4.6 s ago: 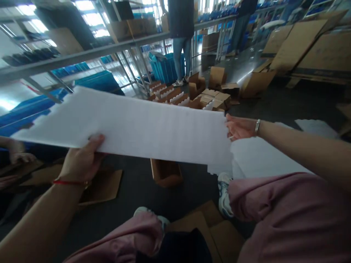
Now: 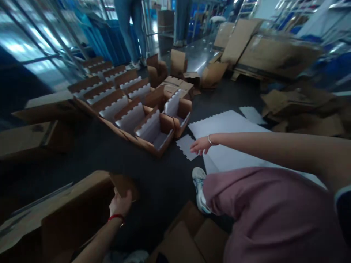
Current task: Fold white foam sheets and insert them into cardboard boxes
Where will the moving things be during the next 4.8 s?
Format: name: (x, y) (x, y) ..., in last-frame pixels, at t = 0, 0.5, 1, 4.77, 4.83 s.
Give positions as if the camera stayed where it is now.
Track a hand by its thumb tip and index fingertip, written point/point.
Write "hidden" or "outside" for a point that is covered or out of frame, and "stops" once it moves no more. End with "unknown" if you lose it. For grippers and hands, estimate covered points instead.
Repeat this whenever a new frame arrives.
white foam sheet: (233, 135) (248, 141) (241, 134) (135, 195) (123, 212)
brown cardboard box: (82, 216) hidden hidden (135, 236) (135, 236)
right hand: (191, 152)/(192, 150) (254, 164)/(255, 165) (247, 159)/(249, 161) (170, 171)/(174, 165) (167, 172)/(171, 167)

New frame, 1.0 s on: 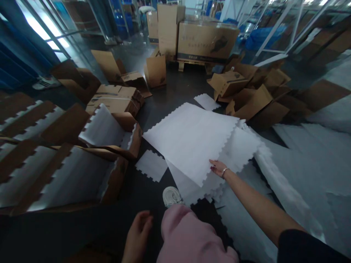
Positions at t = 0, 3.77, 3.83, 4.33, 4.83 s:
white foam sheet: (192, 139) outside hidden outside outside
right hand: (209, 159)/(211, 161) outside/(99, 250) outside/(93, 258) outside/(78, 262) outside

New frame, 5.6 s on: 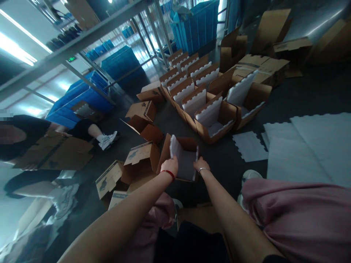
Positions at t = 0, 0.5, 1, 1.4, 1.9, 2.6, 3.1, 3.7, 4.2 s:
white foam sheet: (184, 161) (191, 144) (198, 130) (202, 120) stops
brown cardboard box: (179, 159) (190, 146) (199, 134) (205, 125) stops
white foam sheet: (307, 151) (307, 151) (307, 151) (307, 151) (307, 151) outside outside outside (263, 89)
left hand: (173, 162)/(176, 159) (152, 155)/(153, 142) (122, 170)/(123, 164) (134, 161)/(135, 154) unknown

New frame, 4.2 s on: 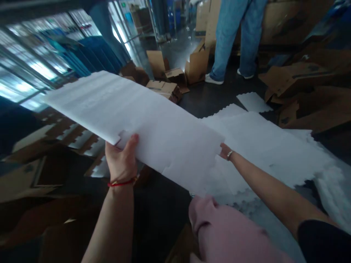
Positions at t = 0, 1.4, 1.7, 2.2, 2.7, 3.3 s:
white foam sheet: (143, 124) outside outside outside outside (78, 258)

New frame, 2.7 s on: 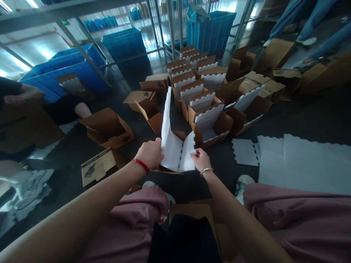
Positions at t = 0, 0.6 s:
left hand: (162, 152)/(159, 148) (169, 149)/(168, 144)

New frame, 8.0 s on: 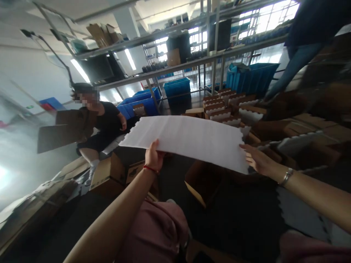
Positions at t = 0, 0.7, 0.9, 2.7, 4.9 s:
white foam sheet: (186, 139) (215, 174) (210, 172) (209, 174) (249, 157)
brown cardboard box: (204, 183) (204, 183) (204, 183) (203, 171) (250, 164)
left hand: (160, 139)/(158, 137) (197, 161)/(193, 162) (192, 157)/(189, 155) (197, 173)/(201, 166) unknown
right hand: (240, 144)/(240, 147) (240, 192)/(242, 192) (232, 185)/(234, 185) (210, 182)/(211, 185) unknown

